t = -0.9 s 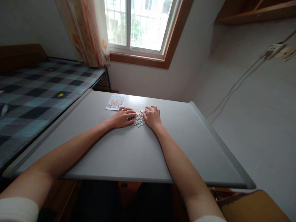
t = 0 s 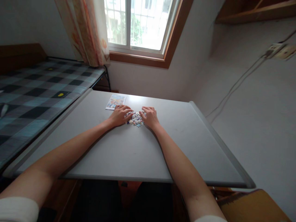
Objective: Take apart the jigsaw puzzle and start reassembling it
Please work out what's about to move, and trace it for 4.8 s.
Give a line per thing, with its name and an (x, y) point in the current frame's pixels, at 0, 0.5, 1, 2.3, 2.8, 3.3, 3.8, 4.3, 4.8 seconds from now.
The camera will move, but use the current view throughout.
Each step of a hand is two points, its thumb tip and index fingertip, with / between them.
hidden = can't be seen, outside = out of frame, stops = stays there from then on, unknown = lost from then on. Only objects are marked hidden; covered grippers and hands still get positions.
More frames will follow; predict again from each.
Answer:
left hand: (133, 115)/(134, 113) (133, 115)/(134, 114) (132, 115)/(133, 114) (131, 115)/(133, 115) (132, 115)/(132, 115) (130, 113)/(131, 112) (126, 113)/(129, 113) (131, 114)/(134, 114) (130, 118)/(135, 119)
right hand: (140, 112)/(141, 109) (139, 115)/(139, 114) (140, 114)/(140, 111) (135, 118)/(134, 116) (136, 117)/(135, 117) (136, 116)/(134, 116) (144, 112)/(142, 112) (150, 114)/(150, 112) (136, 123)/(134, 120)

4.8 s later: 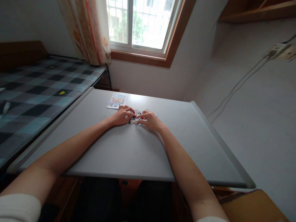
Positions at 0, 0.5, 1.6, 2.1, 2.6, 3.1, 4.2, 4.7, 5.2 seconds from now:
left hand: (131, 117)/(137, 118) (127, 108)/(132, 108) (128, 110)/(131, 109) (129, 111)/(132, 110) (129, 110)/(131, 110) (130, 120)/(130, 117) (129, 118)/(131, 114) (131, 118)/(131, 116) (130, 117)/(130, 117)
right hand: (137, 122)/(136, 119) (136, 122)/(136, 122) (131, 122)/(133, 120) (132, 120)/(133, 118) (132, 121)/(133, 119) (136, 118)/(138, 118) (135, 122)/(134, 123) (135, 119)/(133, 121) (144, 113)/(144, 112)

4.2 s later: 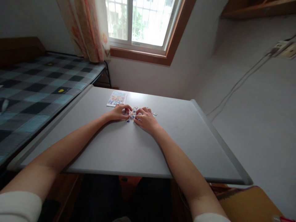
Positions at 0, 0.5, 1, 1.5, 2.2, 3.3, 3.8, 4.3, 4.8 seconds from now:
pile of jigsaw puzzle pieces: (136, 114) (135, 114) (138, 115) (139, 115) (139, 115) (140, 115) (139, 114) (147, 113) (143, 113)
left hand: (129, 116)/(131, 112) (130, 116)/(130, 114) (130, 116)/(129, 115) (130, 111)/(129, 111) (132, 114)/(132, 115) (132, 114)/(131, 115) (131, 111)/(132, 111) (128, 106)/(129, 107) (128, 106)/(130, 108)
right hand: (134, 120)/(134, 121) (134, 117)/(133, 119) (144, 112)/(143, 110) (144, 118)/(141, 117) (143, 119)/(142, 118) (146, 113)/(145, 113) (134, 118)/(133, 115) (129, 119)/(127, 119) (138, 113)/(136, 113)

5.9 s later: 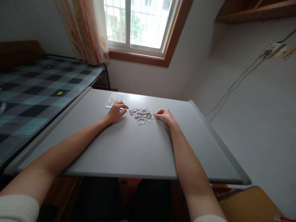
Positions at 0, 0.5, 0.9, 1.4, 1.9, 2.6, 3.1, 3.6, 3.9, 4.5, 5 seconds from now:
small pale jigsaw piece: (155, 115) (151, 109) (141, 109) (136, 111) (136, 113) (135, 112) (136, 112) (135, 114) stops
left hand: (126, 108)/(128, 110) (127, 109)/(129, 110) (131, 113)/(132, 112) (132, 115)/(134, 112) (133, 115)/(135, 111) (132, 115)/(136, 112) (133, 114)/(136, 109) (135, 116)/(132, 118) stops
right hand: (155, 116)/(156, 115) (152, 110)/(152, 109) (142, 112)/(142, 110) (137, 111)/(140, 111) (136, 113)/(137, 114) (136, 114)/(137, 113) (136, 113)/(137, 114) (135, 115)/(136, 116) stops

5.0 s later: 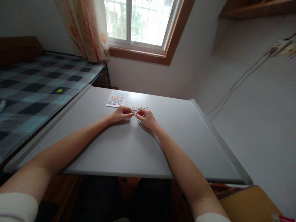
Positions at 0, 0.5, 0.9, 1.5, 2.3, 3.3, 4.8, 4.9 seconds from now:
pile of jigsaw puzzle pieces: (140, 113) (140, 113) (140, 113) (140, 113) (140, 113) (138, 114) (150, 114) (154, 115)
small pale jigsaw piece: (135, 113) (135, 114) (135, 114) (134, 114) (132, 110) (127, 108) stops
left hand: (135, 115)/(131, 118) (135, 116)/(131, 118) (135, 116)/(131, 118) (135, 115)/(131, 118) (133, 111)/(134, 108) (128, 108)/(126, 107) stops
right hand: (136, 115)/(135, 116) (136, 115)/(135, 116) (136, 116)/(135, 117) (139, 114)/(139, 117) (136, 114)/(136, 112) (139, 113)/(138, 111) (136, 111)/(134, 109) (138, 112)/(136, 109)

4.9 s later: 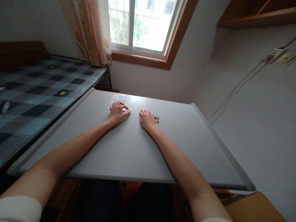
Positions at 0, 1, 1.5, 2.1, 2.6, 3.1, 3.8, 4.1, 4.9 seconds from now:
small blue jigsaw piece: hidden hidden hidden hidden hidden hidden (159, 126) (158, 125) (145, 114)
left hand: (130, 111)/(128, 110) (129, 112)/(131, 111) (130, 112)/(131, 111) (131, 113)/(132, 112) (133, 115)/(135, 112) (131, 113)/(129, 115) (132, 115)/(131, 117) (133, 115)/(131, 117) (136, 119)/(137, 119)

